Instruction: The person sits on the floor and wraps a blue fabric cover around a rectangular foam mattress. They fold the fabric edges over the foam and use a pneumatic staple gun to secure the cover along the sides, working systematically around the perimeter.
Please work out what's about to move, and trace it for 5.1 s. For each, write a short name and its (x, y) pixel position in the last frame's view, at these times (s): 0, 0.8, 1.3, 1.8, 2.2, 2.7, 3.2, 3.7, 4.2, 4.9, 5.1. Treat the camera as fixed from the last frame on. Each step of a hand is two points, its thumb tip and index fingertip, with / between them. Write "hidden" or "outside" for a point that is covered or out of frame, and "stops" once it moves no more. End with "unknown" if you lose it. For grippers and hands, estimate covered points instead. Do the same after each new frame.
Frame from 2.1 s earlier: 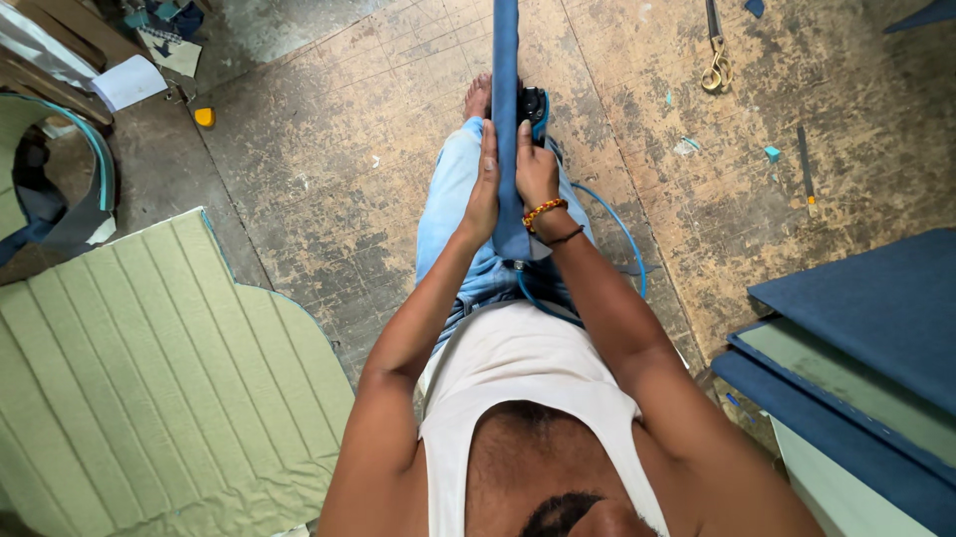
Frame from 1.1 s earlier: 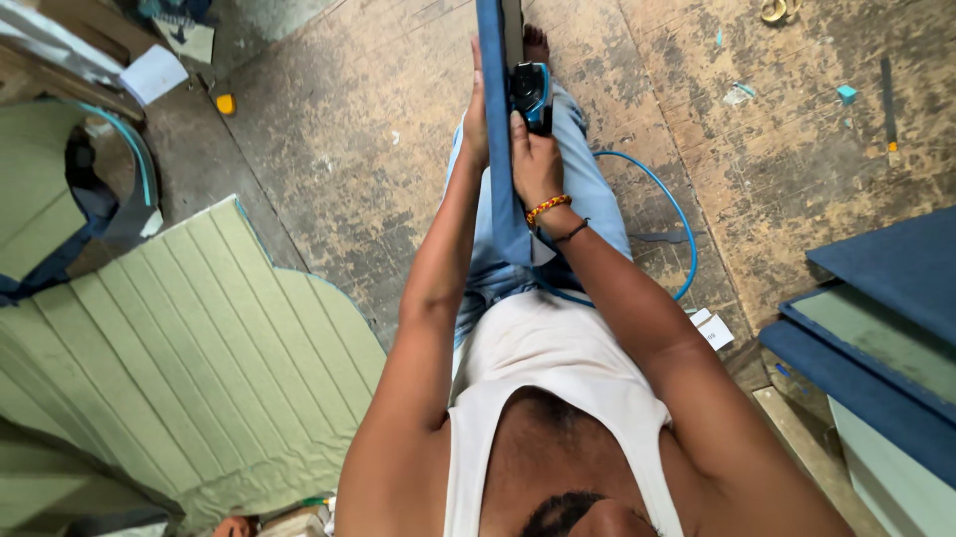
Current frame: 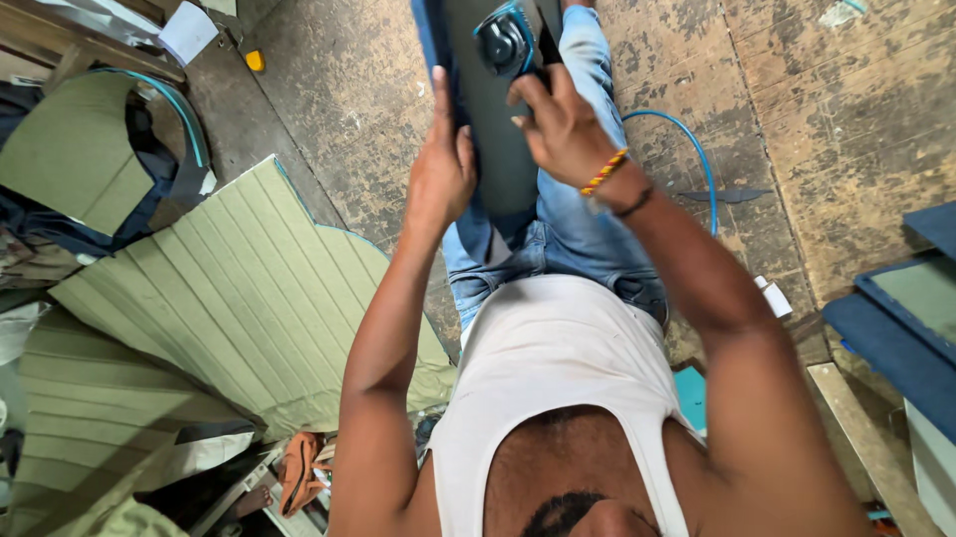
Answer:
blue fabric-covered foam panel: (485, 119) (467, 108) (466, 107) (476, 112) (526, 109) (525, 121) (538, 127) (540, 119) (536, 112) (511, 126) (521, 138)
blue pneumatic staple gun: (515, 52) (513, 115) (513, 129) (557, 56) (683, 88) (576, 92) (575, 102) (583, 95) (578, 97) (550, 111) (559, 115)
left hand: (465, 129)/(429, 70) (457, 154)/(401, 86) (458, 162)/(403, 85) (484, 147)/(416, 72) (480, 111)/(492, 65) (498, 144)/(500, 92) (523, 154)/(512, 102) (535, 161)/(515, 104) (505, 75)/(513, 25) (484, 78)/(486, 24) (504, 134)/(493, 75)
right hand: (520, 123)/(522, 97) (540, 149)/(538, 131) (540, 162)/(539, 146) (559, 110)/(575, 56) (643, 132)/(660, 110) (568, 102)/(559, 137) (557, 117)/(567, 158) (570, 106)/(562, 149) (559, 119)/(561, 154) (529, 136)/(533, 158) (537, 142)/(538, 160)

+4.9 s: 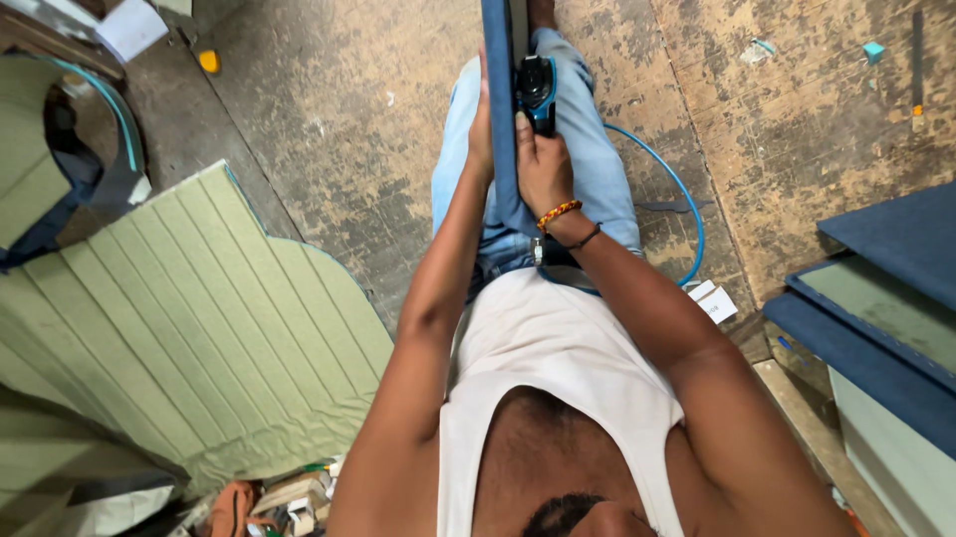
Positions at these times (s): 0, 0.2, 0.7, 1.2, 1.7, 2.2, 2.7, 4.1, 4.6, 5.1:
blue fabric-covered foam panel: (503, 107) (512, 120) (502, 114) (480, 117) (474, 114) (508, 116) (513, 139) (508, 118) stops
blue pneumatic staple gun: (538, 98) (545, 103) (548, 87) (583, 128) (534, 143) (617, 89) (594, 163) (606, 123) (559, 133) (576, 119)
left hand: (486, 49)/(485, 5) (503, 105)/(491, 52) (507, 151)/(485, 89) (474, 164)/(430, 101) (469, 178)/(426, 109) (522, 147)/(476, 82) (519, 228)/(491, 170) (536, 200)/(484, 150) (536, 193)/(486, 150) (525, 207)/(484, 144)
right hand: (519, 119)/(518, 147) (526, 126)/(522, 150) (520, 141)/(534, 146) (588, 167)/(584, 120) (556, 175)/(547, 159) (603, 156)/(624, 121) (565, 258)/(574, 213) (563, 191)/(594, 190) (532, 206)/(570, 203) (552, 195)/(585, 195)

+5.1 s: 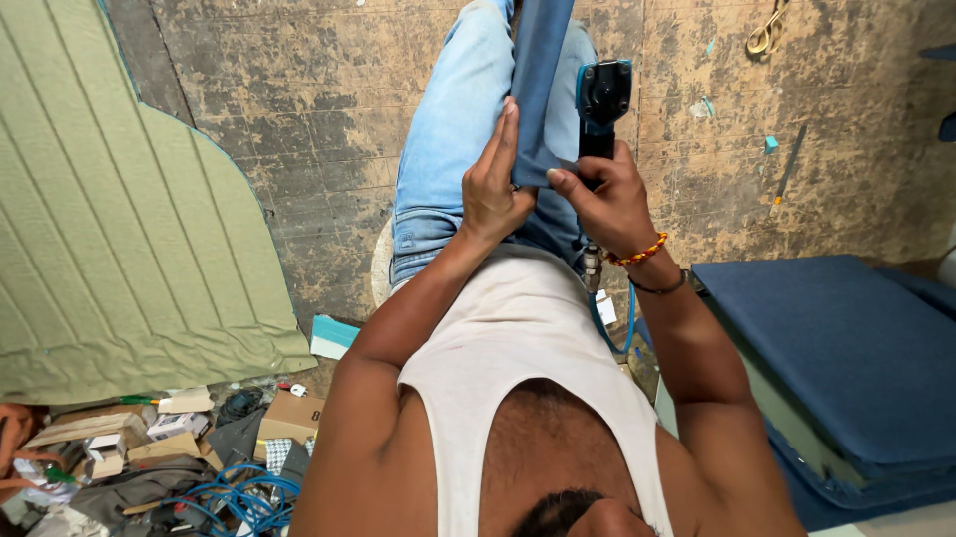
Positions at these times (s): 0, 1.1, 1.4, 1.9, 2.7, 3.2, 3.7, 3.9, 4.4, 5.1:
blue fabric-covered foam panel: (536, 87) (532, 89) (530, 98) (514, 112) (490, 129) (496, 117) (500, 115) (499, 111) (501, 91) (525, 78)
blue pneumatic staple gun: (600, 112) (578, 114) (593, 109) (553, 121) (525, 121) (591, 166) (563, 218) (559, 216) (547, 204) (584, 88)
left hand: (516, 180)/(507, 101) (522, 169)/(500, 103) (513, 179)/(504, 102) (518, 184)/(489, 103) (501, 183)/(458, 134) (489, 176)/(455, 132) (487, 185)/(462, 126) (485, 189)/(458, 127) (476, 177)/(455, 113) (507, 160)/(487, 81)
right hand: (552, 178)/(579, 188) (539, 180)/(566, 191) (547, 181)/(569, 188) (521, 186)/(534, 185) (500, 190)/(509, 183) (596, 204)/(613, 161) (574, 226)/(565, 192) (568, 227)/(558, 195) (559, 210)/(550, 183) (557, 117)/(545, 128)

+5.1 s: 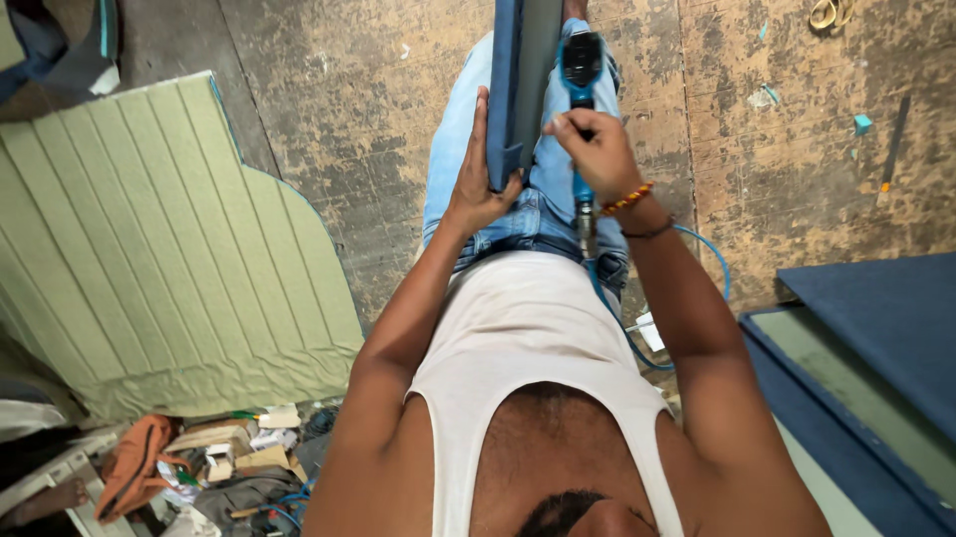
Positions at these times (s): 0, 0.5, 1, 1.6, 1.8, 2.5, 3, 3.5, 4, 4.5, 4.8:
blue fabric-covered foam panel: (517, 90) (523, 99) (529, 105) (529, 111) (532, 116) (511, 118) (486, 124) (506, 115) (505, 117) (500, 109) (507, 106)
blue pneumatic staple gun: (581, 90) (557, 98) (564, 99) (562, 102) (564, 103) (546, 109) (524, 94) (597, 150) (561, 200) (555, 186) (573, 172)
left hand: (514, 169)/(477, 97) (528, 171)/(495, 105) (526, 202)/(510, 97) (527, 77)/(526, 12) (538, 109)/(532, 39) (518, 176)/(501, 125) (492, 169)/(469, 130) (494, 162)/(472, 118) (499, 160)/(470, 118) (493, 163)/(453, 116) (493, 167)/(471, 116)
right hand: (557, 121)/(550, 134) (535, 112)/(532, 156) (543, 114)/(536, 161) (542, 124)/(535, 158) (542, 128)/(537, 160) (523, 138)/(518, 167) (495, 135)/(507, 156) (611, 182)/(625, 135) (569, 216)/(563, 185) (563, 207)/(558, 176) (577, 196)/(579, 173)

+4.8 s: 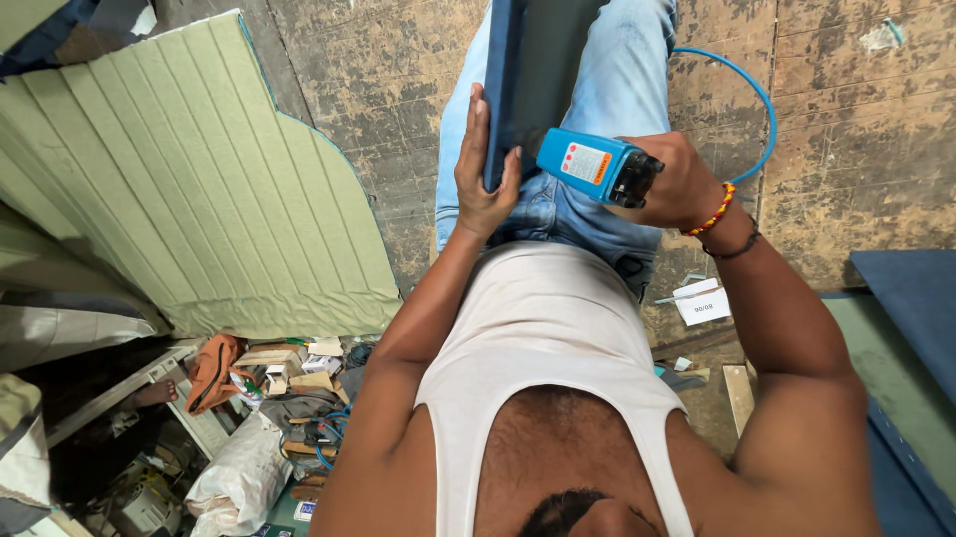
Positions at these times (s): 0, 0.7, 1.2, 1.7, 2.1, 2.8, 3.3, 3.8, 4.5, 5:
blue fabric-covered foam panel: (526, 82) (540, 83) (529, 85) (528, 75) (553, 66) outside outside outside (591, 43) outside
blue pneumatic staple gun: (595, 167) (590, 182) (594, 160) (606, 123) (753, 117) (716, 179) (713, 191) (708, 205) (719, 195) (714, 198)
left hand: (510, 150)/(482, 99) (512, 163)/(511, 108) (508, 154)/(502, 102) (511, 153)/(492, 101) (557, 173)/(509, 97) (653, 10)/outside outside outside (556, 187)/(554, 114) (603, 80)/outside
right hand: (597, 194)/(600, 170) (594, 206)/(591, 166) (595, 184)/(596, 148) (617, 142)/(623, 106) (720, 149)/(778, 116) (690, 197)/(731, 180) (692, 208)/(738, 174) (685, 214)/(728, 195) (692, 210)/(734, 187) (691, 211)/(735, 187)

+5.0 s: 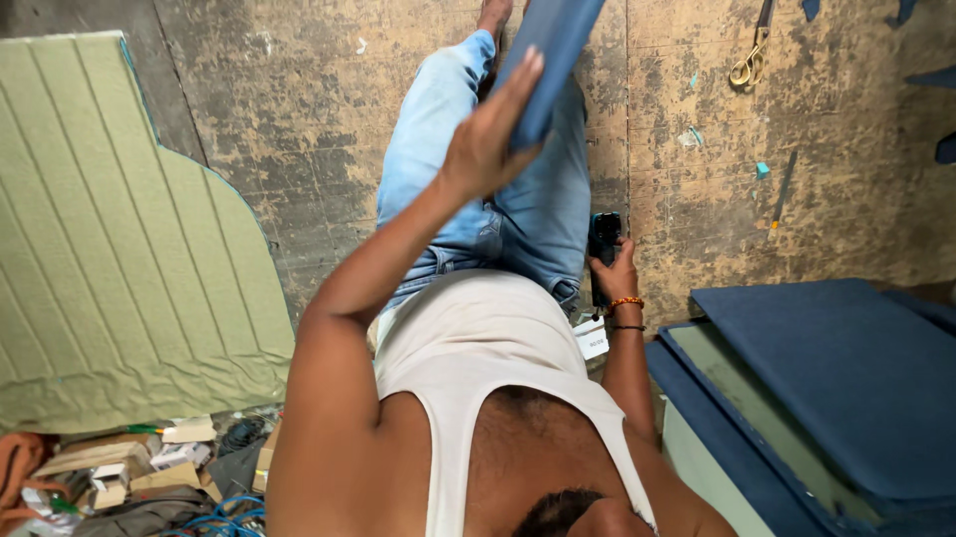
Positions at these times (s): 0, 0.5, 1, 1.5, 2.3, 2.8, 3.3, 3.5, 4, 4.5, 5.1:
blue fabric-covered foam panel: (547, 63) (532, 37) (539, 21) outside outside outside outside outside outside outside outside
blue pneumatic staple gun: (605, 246) (599, 252) (606, 236) (632, 216) (658, 226) (712, 130) outside outside outside outside outside
left hand: (544, 136)/(532, 59) (538, 27)/outside (531, 91)/(494, 8) (532, 60)/outside outside outside outside outside outside outside outside
right hand: (589, 256)/(618, 237) (581, 257)/(613, 243) (588, 243)/(622, 227) (614, 219)/(648, 205) (637, 224)/(678, 216) (680, 135)/(675, 124) outside outside outside outside outside

